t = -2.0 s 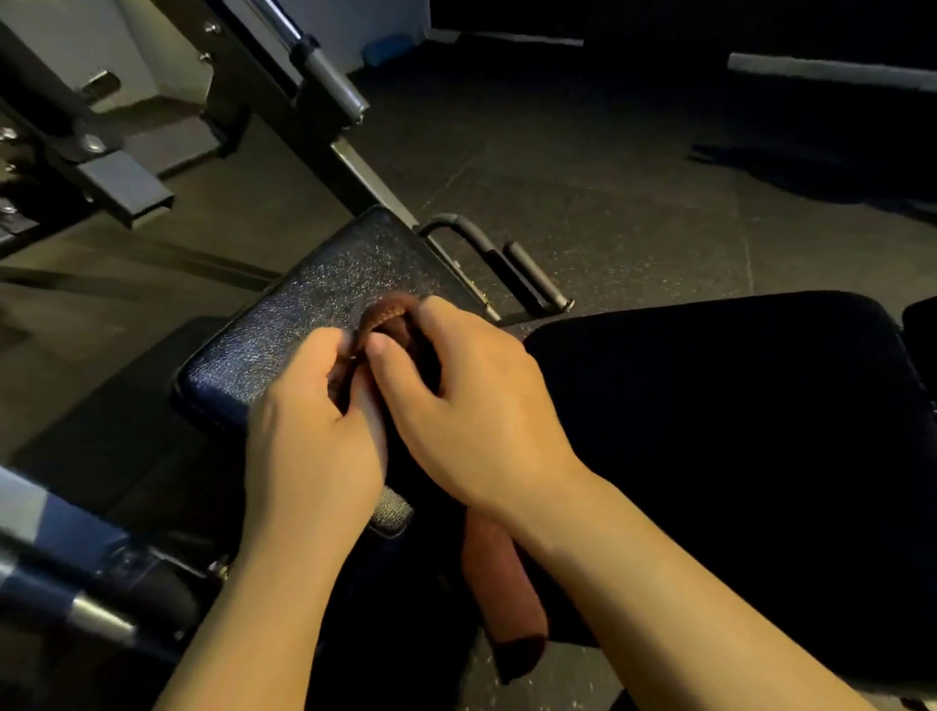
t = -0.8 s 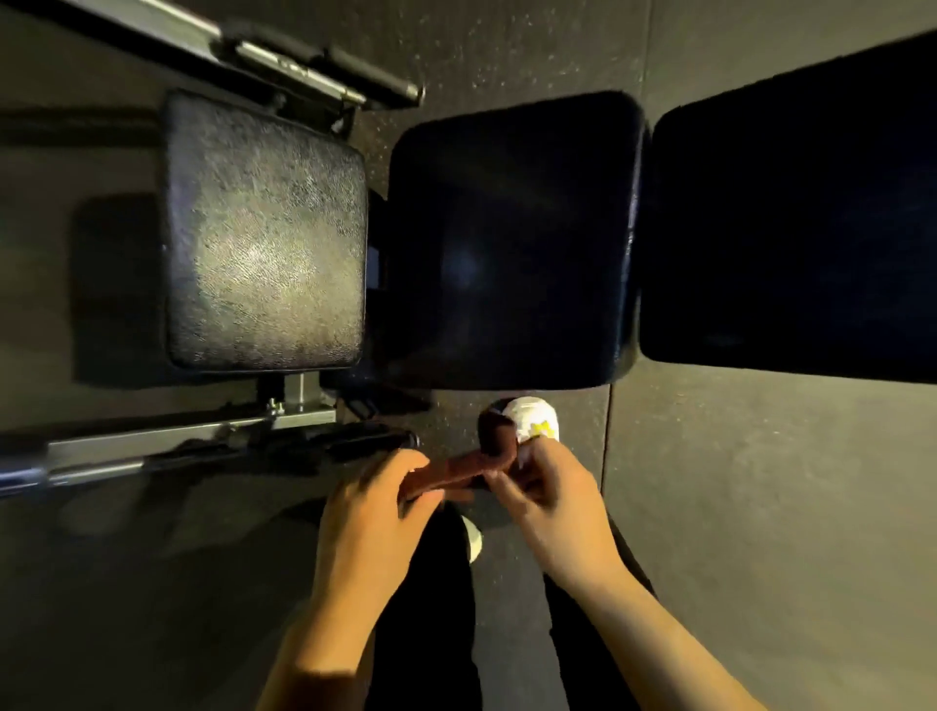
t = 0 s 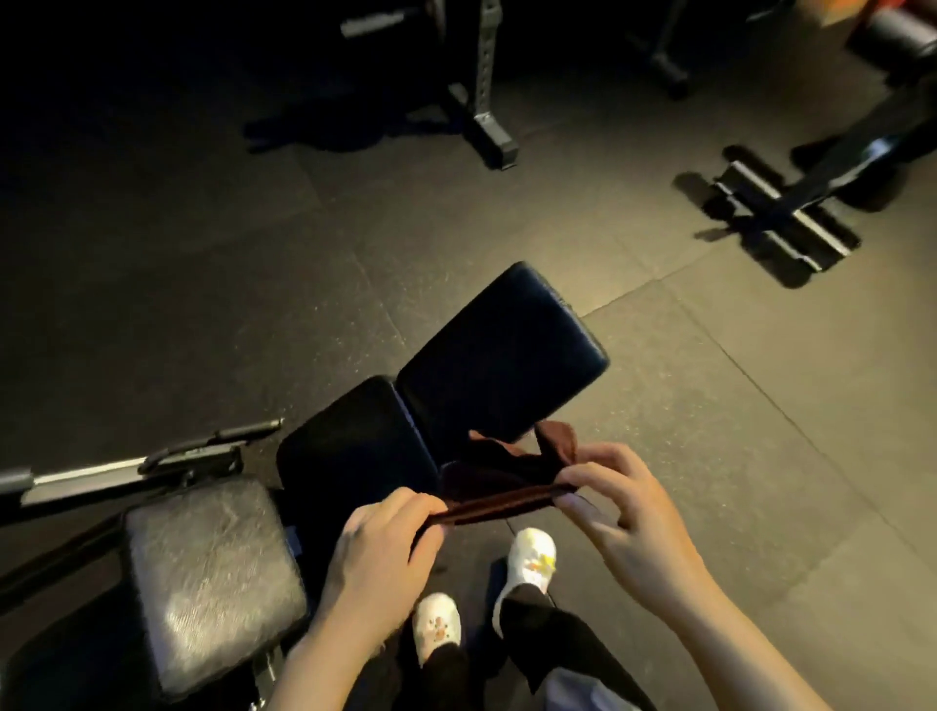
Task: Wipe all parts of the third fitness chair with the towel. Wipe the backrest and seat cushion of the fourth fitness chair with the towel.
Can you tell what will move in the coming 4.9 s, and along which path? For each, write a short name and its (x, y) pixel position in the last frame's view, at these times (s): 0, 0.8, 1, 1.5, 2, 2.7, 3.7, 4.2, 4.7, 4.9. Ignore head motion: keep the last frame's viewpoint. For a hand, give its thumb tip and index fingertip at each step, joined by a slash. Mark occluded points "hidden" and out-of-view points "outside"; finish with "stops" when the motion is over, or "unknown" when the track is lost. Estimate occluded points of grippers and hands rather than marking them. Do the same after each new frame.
dark brown towel: (501, 481) outside outside outside outside outside outside outside outside outside
left hand: (445, 520)/(451, 512) outside outside outside outside outside outside outside outside outside
right hand: (551, 499)/(543, 490) outside outside outside outside outside outside outside outside outside

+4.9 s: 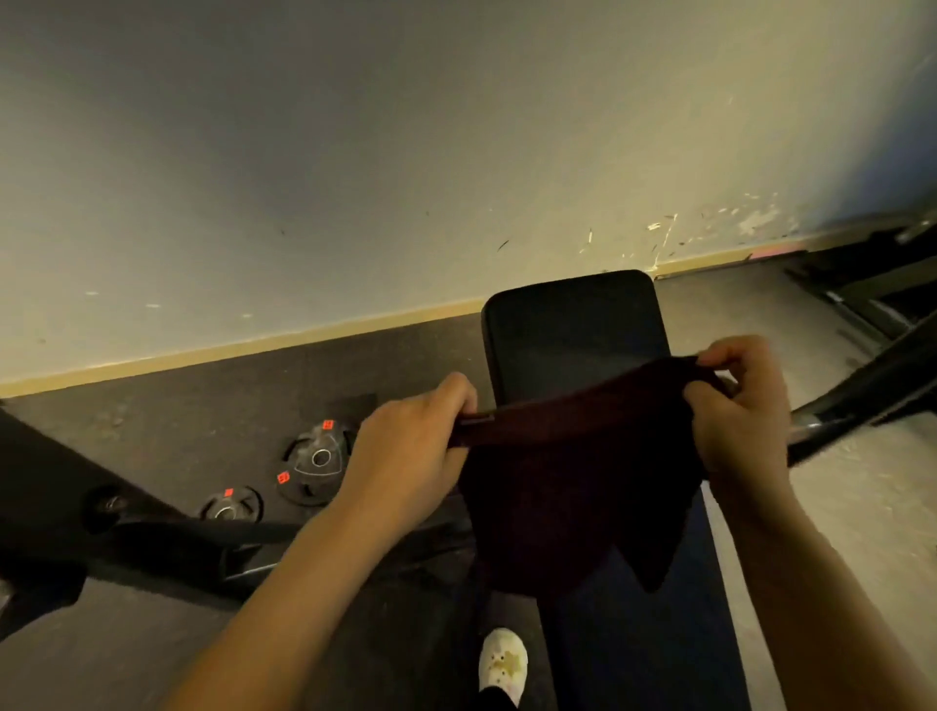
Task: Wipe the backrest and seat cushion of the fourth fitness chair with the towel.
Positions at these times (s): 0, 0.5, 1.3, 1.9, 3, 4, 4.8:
dark brown towel: (578, 476) (547, 314) (566, 301) (562, 298) (576, 293) (548, 306) (558, 296)
left hand: (469, 427)/(468, 417) (536, 338)/(530, 309) (549, 334)/(553, 299) (537, 302)/(539, 282) (528, 332)/(543, 320) (465, 321)/(467, 311) (537, 283)/(540, 261)
right hand: (685, 386)/(696, 358) (552, 313)/(557, 291) (576, 282)/(583, 273) (573, 269)/(586, 277) (546, 285)/(557, 280) (479, 315)/(484, 303) (554, 287)/(561, 276)

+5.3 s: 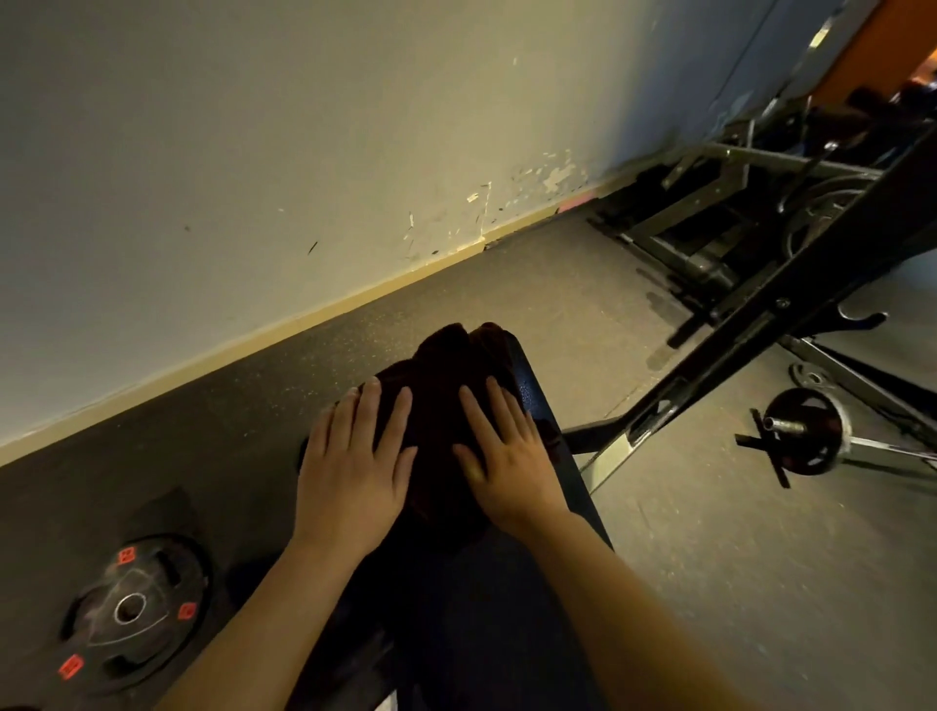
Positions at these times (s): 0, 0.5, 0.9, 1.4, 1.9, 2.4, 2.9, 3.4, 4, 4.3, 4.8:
dark brown towel: (436, 422) (449, 446) (436, 432) (433, 421) (438, 443) (482, 432) (502, 450) (514, 476) (513, 500) (522, 482) (482, 406)
left hand: (404, 442)/(388, 391) (417, 463)/(395, 414) (413, 466)/(402, 422) (421, 465)/(401, 420) (412, 457)/(387, 413) (474, 447)/(429, 418) (502, 468)/(465, 423) (520, 512)/(484, 461) (506, 576)/(455, 551) (506, 570)/(453, 543) (526, 499)/(502, 474)
right hand: (453, 443)/(463, 383) (484, 473)/(488, 404) (460, 408)/(460, 358) (456, 410)/(459, 362) (455, 408)/(458, 357) (503, 420)/(491, 369) (533, 445)/(509, 378) (534, 456)/(512, 381) (517, 516)/(498, 442) (524, 498)/(502, 425) (482, 407)/(461, 355)

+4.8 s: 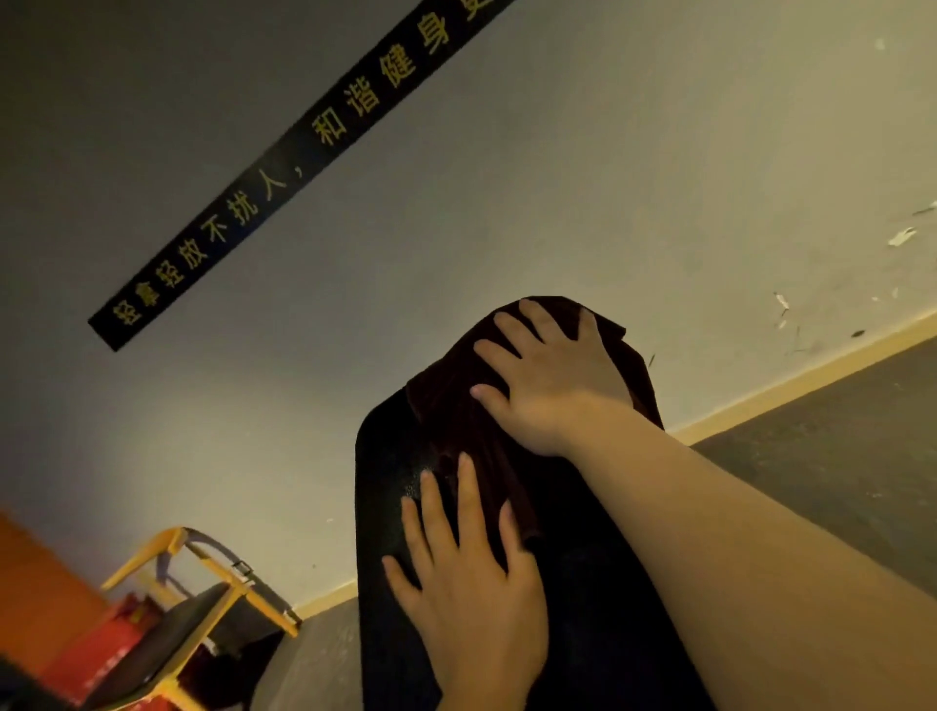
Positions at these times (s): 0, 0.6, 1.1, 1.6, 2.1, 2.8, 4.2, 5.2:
dark brown towel: (520, 396) (558, 464) (569, 490) (548, 427) (616, 543) outside outside outside
left hand: (504, 503)/(460, 449) (529, 603)/(470, 512) (553, 677)/(503, 573) (556, 629)/(540, 549) (526, 661)/(484, 565) outside outside outside
right hand: (474, 378)/(475, 333) (553, 491)/(564, 428) (545, 472)/(562, 388) (512, 376)/(538, 318) (568, 557)/(601, 453) outside outside outside

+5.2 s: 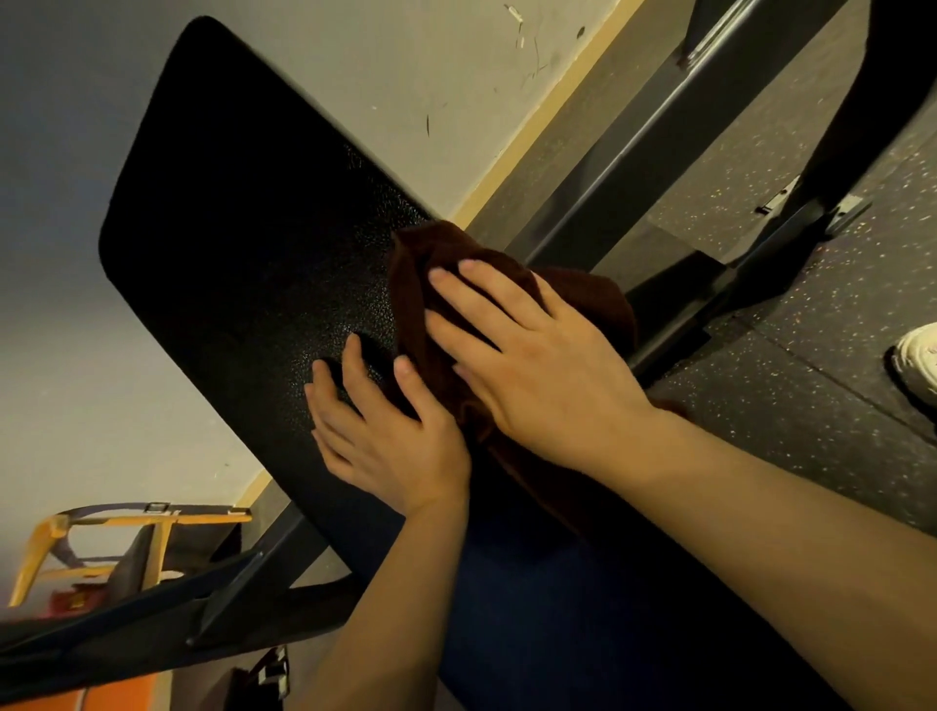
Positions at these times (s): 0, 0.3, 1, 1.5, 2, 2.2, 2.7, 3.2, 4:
dark brown towel: (505, 352) (541, 375) (733, 559) (780, 603) (795, 625) (788, 622) outside (857, 702) outside
left hand: (395, 370)/(347, 344) (399, 360)/(345, 339) (550, 465)/(478, 432) (545, 467)/(471, 433) (549, 462)/(470, 430) (572, 462)/(474, 434) (576, 462)/(470, 433) (569, 462)/(469, 436) (573, 470)/(466, 437)
right hand: (465, 361)/(437, 308) (516, 404)/(485, 341) (712, 604)/(676, 540) (797, 680)/(747, 606) (757, 646)/(743, 554) (756, 626)/(742, 545) outside/(891, 700) outside/(819, 655) outside

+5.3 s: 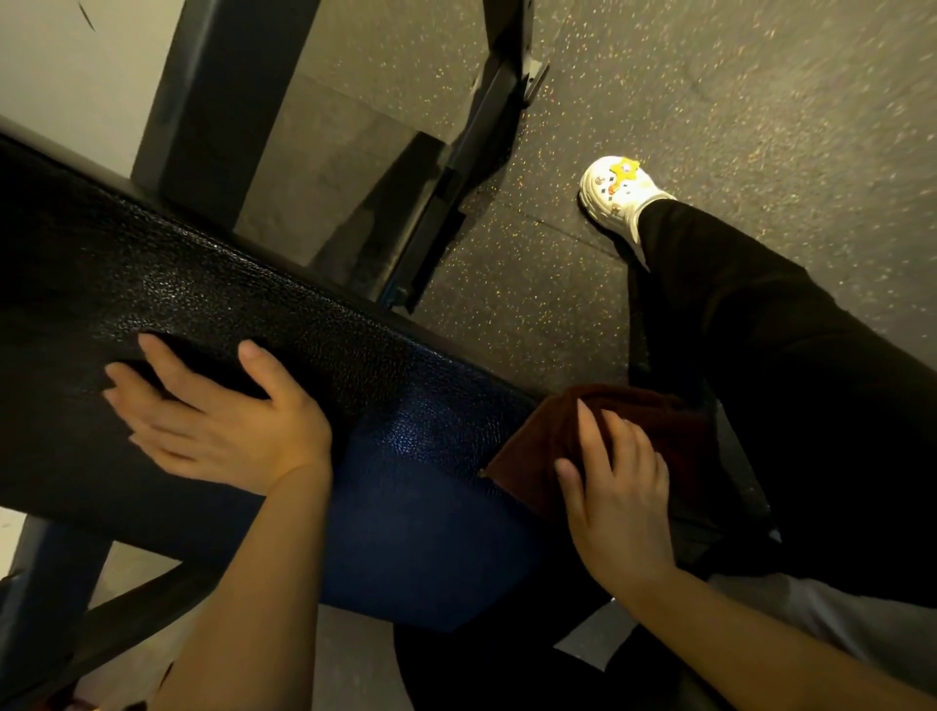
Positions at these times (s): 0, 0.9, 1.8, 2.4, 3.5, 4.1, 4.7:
dark brown towel: (593, 447) (540, 431) (499, 387) (425, 376) (354, 414) (289, 512) outside
left hand: (235, 348)/(143, 350) (245, 352)/(165, 341) (412, 411)/(355, 382) (400, 425)/(364, 386) (343, 457)/(303, 436) (225, 518)/(163, 531) outside
right hand: (564, 450)/(581, 407) (534, 438)/(551, 393) (478, 400)/(462, 343) (418, 412)/(382, 389) (348, 400)/(273, 380) (271, 425)/(223, 426) unknown

